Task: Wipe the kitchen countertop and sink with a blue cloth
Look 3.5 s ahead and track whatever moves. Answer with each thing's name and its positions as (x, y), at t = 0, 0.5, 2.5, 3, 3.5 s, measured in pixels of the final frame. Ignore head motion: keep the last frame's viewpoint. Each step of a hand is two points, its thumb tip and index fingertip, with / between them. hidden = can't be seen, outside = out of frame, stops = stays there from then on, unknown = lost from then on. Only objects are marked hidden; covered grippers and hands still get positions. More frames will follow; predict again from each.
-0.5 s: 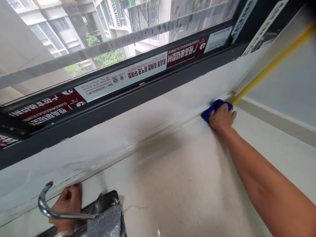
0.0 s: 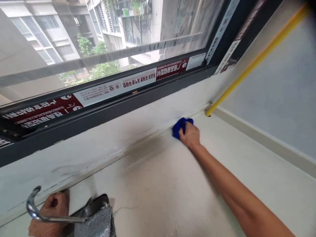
blue cloth: (181, 127) (149, 175) hidden (200, 166) (143, 227)
right hand: (181, 128)/(184, 124) (154, 177)/(149, 163) unknown

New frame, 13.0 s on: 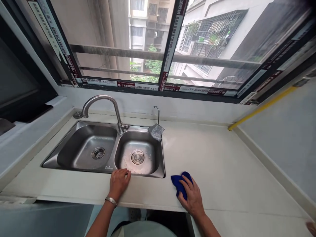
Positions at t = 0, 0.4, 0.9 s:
blue cloth: (181, 184) (200, 196) (154, 185)
left hand: (130, 172)/(130, 172) (98, 185)/(100, 180) (92, 186)/(94, 183)
right hand: (182, 192)/(179, 181) (197, 204)/(197, 192) (155, 195)/(152, 182)

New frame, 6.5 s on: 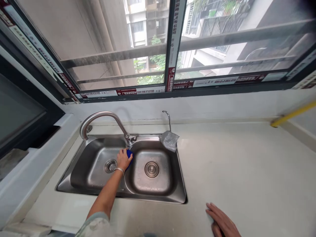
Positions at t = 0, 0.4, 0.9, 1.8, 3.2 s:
blue cloth: (127, 155) (125, 181) (152, 191) (180, 179) (184, 193)
left hand: (131, 154)/(128, 150) (128, 180)/(127, 174) (154, 191)/(153, 187) (180, 173)/(179, 171) (186, 189)/(184, 184)

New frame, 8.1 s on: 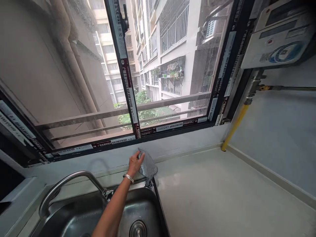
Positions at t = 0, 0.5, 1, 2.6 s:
blue cloth: hidden hidden outside (267, 207)
bubble wrap pouch: (147, 165) (135, 163) (138, 159) (138, 159)
left hand: (144, 153)/(142, 154) (131, 157)/(130, 160) (140, 184)/(140, 180) (191, 234)/(191, 232)

